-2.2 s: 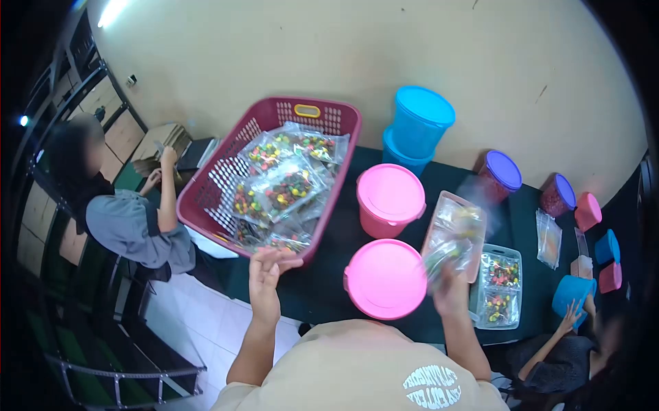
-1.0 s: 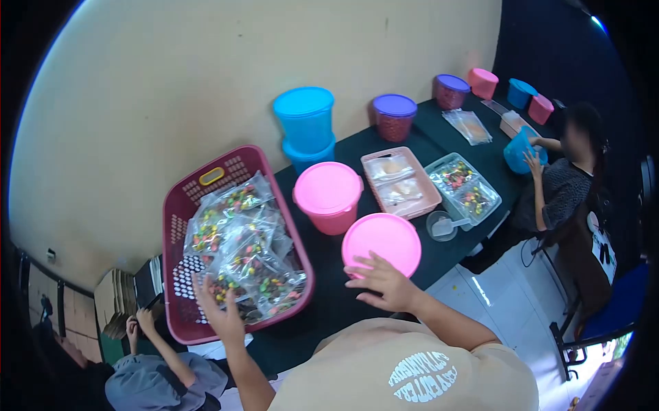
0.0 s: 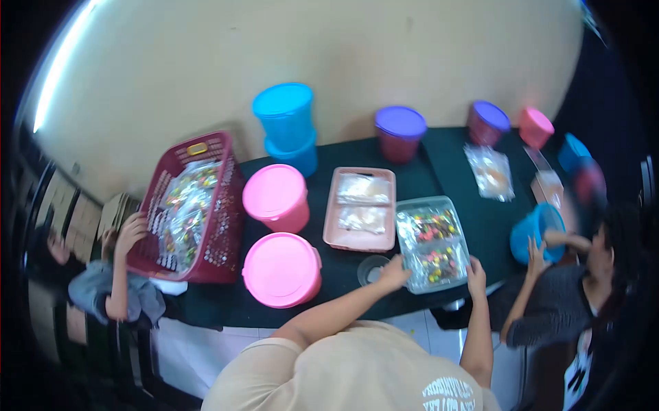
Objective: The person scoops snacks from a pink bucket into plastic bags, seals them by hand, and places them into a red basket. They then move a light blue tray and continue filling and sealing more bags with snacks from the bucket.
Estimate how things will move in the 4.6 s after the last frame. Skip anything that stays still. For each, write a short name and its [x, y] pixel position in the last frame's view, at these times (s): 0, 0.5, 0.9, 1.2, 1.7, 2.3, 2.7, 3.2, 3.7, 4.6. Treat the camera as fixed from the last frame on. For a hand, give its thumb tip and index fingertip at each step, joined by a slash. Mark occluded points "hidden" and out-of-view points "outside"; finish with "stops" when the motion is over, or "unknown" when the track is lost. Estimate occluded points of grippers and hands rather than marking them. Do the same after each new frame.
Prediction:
light blue tray: [431, 245] [437, 237] [441, 223] [338, 203] [171, 241] [161, 236] [157, 235] [165, 206] [186, 205] [209, 186]
sealed snack bag: [428, 226] [436, 218] [444, 197] [339, 160] [174, 209] [166, 210] [163, 206] [171, 179] [191, 179] [215, 159]
sealed snack bag: [438, 264] [445, 258] [452, 247] [355, 240] [177, 269] [163, 256] [157, 250] [165, 226] [188, 225] [209, 206]
left hand: [412, 271]/[405, 257] [424, 273]/[415, 243] [418, 266]/[408, 223] [307, 272]/[287, 221] [160, 304]/[155, 262] [141, 275]/[150, 244] [147, 262]/[157, 241] [147, 235]/[156, 214] [162, 233]/[172, 219] [183, 194]/[189, 180]
right hand: [466, 267]/[469, 257] [477, 266]/[477, 259] [496, 261]/[494, 254] [434, 250]/[430, 229] [198, 259]/[217, 229] [181, 268]/[200, 237] [154, 261]/[175, 228] [177, 241]/[194, 208] [217, 214]/[225, 196] [232, 182]/[231, 179]

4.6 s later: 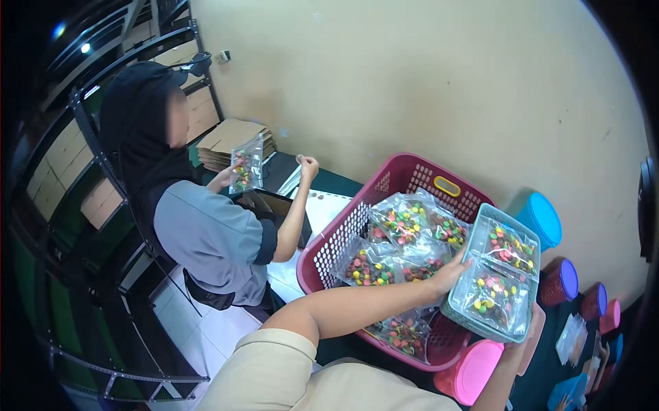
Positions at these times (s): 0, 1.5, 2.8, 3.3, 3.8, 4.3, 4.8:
light blue tray: [495, 273] [496, 227] [560, 337] [576, 368] [581, 371] [553, 375] [562, 383]
sealed snack bag: [509, 248] [490, 210] hidden hidden hidden hidden hidden
sealed snack bag: [491, 297] [471, 271] hidden hidden hidden hidden hidden
left hand: [470, 261]/[469, 242] [462, 217]/[462, 198] [485, 251]/[489, 224] [487, 266]/[492, 235] [497, 354]/[496, 345] [505, 379]/[504, 371] [518, 389]/[517, 384]
right hand: [535, 299]/[523, 287] [508, 259]/[519, 231] [532, 378]/[550, 363] [556, 406]/[567, 399] [569, 389]/[576, 381] [557, 387]/[563, 380] [546, 397]/[553, 391]

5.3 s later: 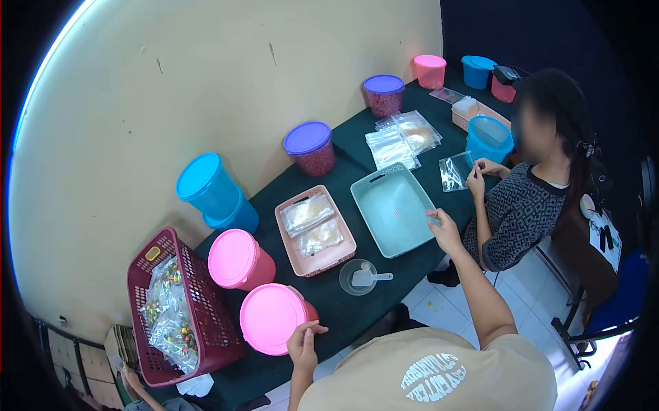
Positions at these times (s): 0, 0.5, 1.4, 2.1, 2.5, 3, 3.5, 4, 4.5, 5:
light blue tray: [395, 211] [431, 196] stops
clear zip bag: hidden [394, 151] [376, 142] [305, 285] [309, 278] [334, 266] [328, 241] [320, 269] [341, 303] [277, 351]
left hand: [309, 329]/[316, 322] [374, 207]/[377, 206] [379, 153]/[347, 143] [257, 284]/[271, 297] [341, 335]/[305, 291] [320, 293]/[321, 292] [354, 278]/[347, 273] [316, 296]/[299, 288] [371, 328]/[332, 288] [293, 362]/[253, 342]
right hand: [429, 224]/[428, 216] [409, 157]/[416, 152] [386, 163]/[376, 156] [329, 272]/[325, 264] [319, 310]/[324, 305] [324, 303]/[326, 300] [346, 273]/[357, 266] [339, 250]/[330, 245] [336, 288]/[320, 286] [284, 334]/[271, 323]

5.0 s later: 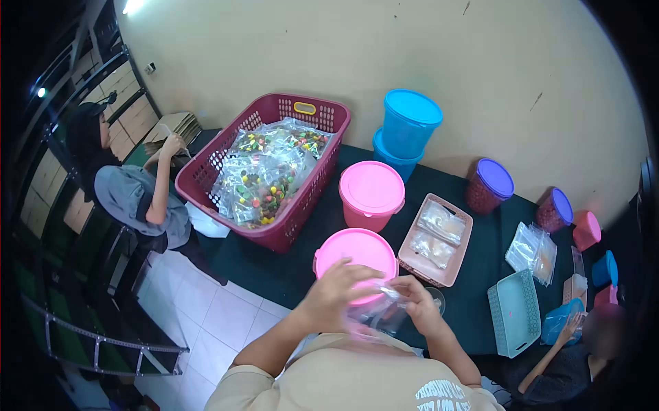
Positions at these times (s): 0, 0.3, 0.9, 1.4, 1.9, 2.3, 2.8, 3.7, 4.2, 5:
clear zip bag: [376, 311] [291, 270] [291, 264] [291, 258] [301, 261] [311, 261] [337, 285] [368, 290] [374, 285] [344, 277]
round pink lid: [355, 261] [356, 266] [363, 255] [380, 186] [375, 189] stops
pink snack bucket: [355, 267] [355, 267] [355, 267] [355, 267] [355, 267] [355, 267] [355, 267] [397, 283] [400, 287] [373, 280]
translucent plastic scoop: [434, 317] [434, 317] [434, 317] [432, 313] [431, 309] [427, 312] [414, 308] [393, 288] [384, 295] [396, 275]
left hand: [372, 331]/[385, 292] [305, 296]/[292, 247] [294, 292]/[294, 243] [294, 270]/[303, 233] [306, 266]/[314, 240] [320, 262]/[322, 237] [353, 292]/[346, 250] [380, 310]/[375, 258] [383, 308]/[378, 255] [350, 304]/[342, 251]
right hand: [402, 306]/[389, 283] [355, 317]/[355, 301] [358, 294]/[364, 288] [370, 212]/[374, 205] [439, 303]/[455, 295] [435, 329]/[443, 330] [430, 330]/[436, 328] [406, 298]/[408, 294] [407, 297]/[406, 300] [434, 276]/[430, 283]

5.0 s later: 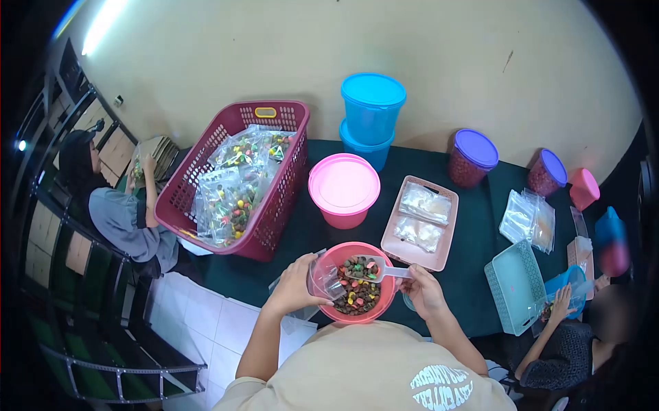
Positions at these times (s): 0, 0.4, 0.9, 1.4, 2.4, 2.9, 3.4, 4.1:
clear zip bag: [319, 281] [327, 271] [339, 271] [341, 285] [318, 295] [294, 284] [299, 275] [313, 275]
translucent plastic scoop: [377, 269] [353, 268] [354, 270] [356, 285] [379, 275] [372, 291] [363, 274] [364, 281]
left hand: [329, 306]/[314, 255] [330, 297]/[330, 248] [344, 298]/[347, 249] [353, 311]/[357, 271] [332, 315]/[317, 274] [302, 281]/[297, 260] [307, 275]/[307, 246] [321, 288]/[326, 248]
right hand: [413, 268]/[410, 275] [383, 264]/[383, 271] [373, 274]/[379, 274] [366, 305]/[364, 298] [422, 277]/[418, 282] [391, 299]/[393, 294] [374, 285]/[375, 280] [375, 294]/[378, 291]

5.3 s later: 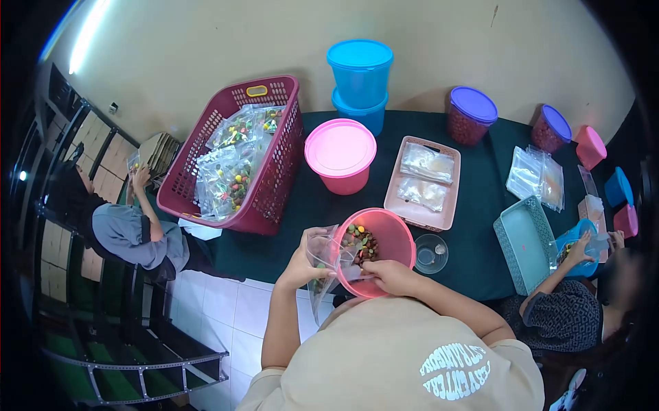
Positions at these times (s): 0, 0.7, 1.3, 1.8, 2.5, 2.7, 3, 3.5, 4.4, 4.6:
clear zip bag: [323, 263] [327, 243] [297, 234] [300, 231] [298, 246] [309, 255] [331, 261] [326, 257] [271, 230] [272, 212]
pink snack bucket: [375, 253] [377, 247] [340, 234] stops
translucent plastic scoop: [355, 272] [359, 267] [354, 240] [343, 227] [291, 232] [317, 238] [346, 250] [360, 244] [441, 262] [439, 257]
left hand: [337, 278]/[324, 231] [338, 261]/[334, 215] [305, 248]/[308, 206] [309, 254]/[306, 203] [310, 278]/[292, 209] [335, 280]/[301, 231] [354, 291]/[339, 245] [350, 280]/[325, 234] [236, 220]/[246, 196] [281, 224]/[253, 185]
right hand: [370, 279]/[367, 274] [370, 270]/[374, 263] [385, 245]/[387, 243] [384, 227]/[388, 224] [325, 248]/[318, 238] [331, 265]/[324, 256] [352, 275]/[350, 265] [411, 249]/[424, 246] [467, 255]/[470, 257] [461, 264]/[463, 265]

